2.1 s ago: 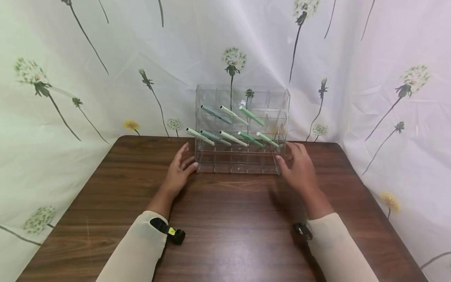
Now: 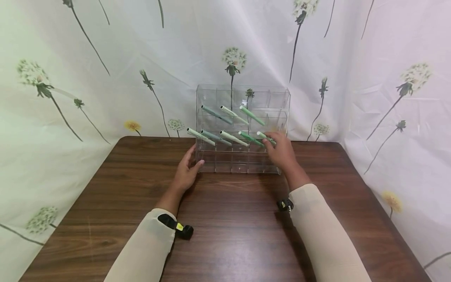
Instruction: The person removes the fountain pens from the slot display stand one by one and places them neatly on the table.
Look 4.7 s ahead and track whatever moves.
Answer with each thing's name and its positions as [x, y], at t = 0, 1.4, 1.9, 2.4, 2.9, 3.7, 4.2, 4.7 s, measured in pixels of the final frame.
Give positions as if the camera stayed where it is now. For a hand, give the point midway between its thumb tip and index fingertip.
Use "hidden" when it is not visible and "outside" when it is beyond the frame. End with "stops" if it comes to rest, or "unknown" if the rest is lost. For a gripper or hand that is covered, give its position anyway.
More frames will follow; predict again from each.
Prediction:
light green fountain pen: [267, 139] [267, 139] [266, 136] [268, 127] [271, 124] [263, 149] [248, 164] [234, 181]
right hand: [253, 138] [253, 138] [254, 136] [257, 128] [260, 125] [256, 134] [240, 148] [225, 163]

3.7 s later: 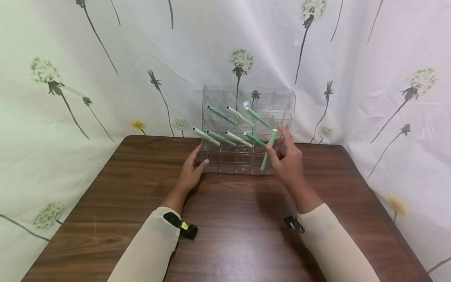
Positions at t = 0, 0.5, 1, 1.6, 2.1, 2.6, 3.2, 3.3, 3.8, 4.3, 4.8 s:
light green fountain pen: [269, 150] [254, 165] [240, 181] [227, 192] [220, 197] [214, 203] [212, 203] stops
right hand: [262, 135] [246, 148] [230, 163] [217, 175] [211, 182] [205, 189] [203, 189] stops

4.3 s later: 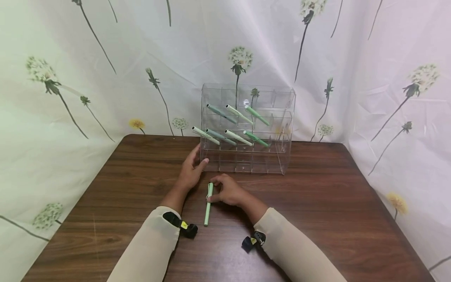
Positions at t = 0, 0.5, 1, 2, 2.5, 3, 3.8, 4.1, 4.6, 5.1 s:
right hand: [199, 190] [200, 187] [204, 182] [221, 165] [232, 153] [243, 143] [244, 137] stops

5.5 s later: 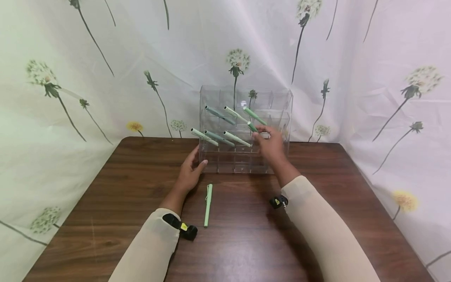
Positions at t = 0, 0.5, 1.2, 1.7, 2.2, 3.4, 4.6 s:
bright green fountain pen: [255, 131] [252, 124] [248, 146] [245, 157] [236, 171] [226, 195] [221, 204]
right hand: [243, 132] [242, 126] [236, 143] [233, 139] [224, 154] [214, 181] [210, 191]

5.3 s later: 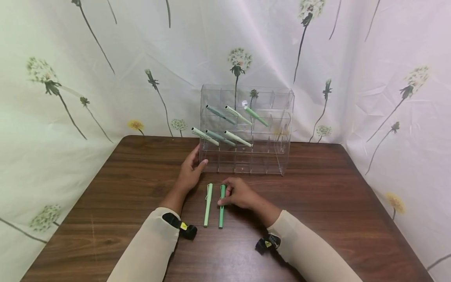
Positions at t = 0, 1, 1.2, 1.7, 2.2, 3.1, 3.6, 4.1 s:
right hand: [211, 193] [211, 191] [210, 191] [211, 190] [216, 180] [222, 147] [224, 137] [224, 136]

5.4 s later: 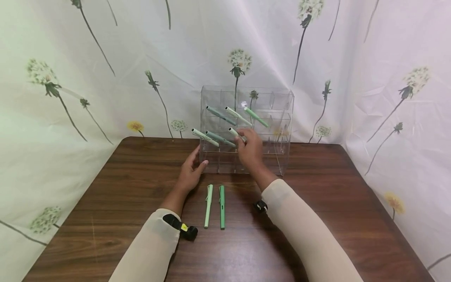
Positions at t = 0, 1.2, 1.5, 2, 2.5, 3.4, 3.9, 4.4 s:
white fountain pen: [238, 136] [236, 135] [233, 138] [239, 157] [239, 167] [240, 183] [240, 194] [239, 202]
right hand: [226, 134] [225, 134] [224, 139] [234, 136] [227, 148] [229, 168] [229, 180] [229, 188]

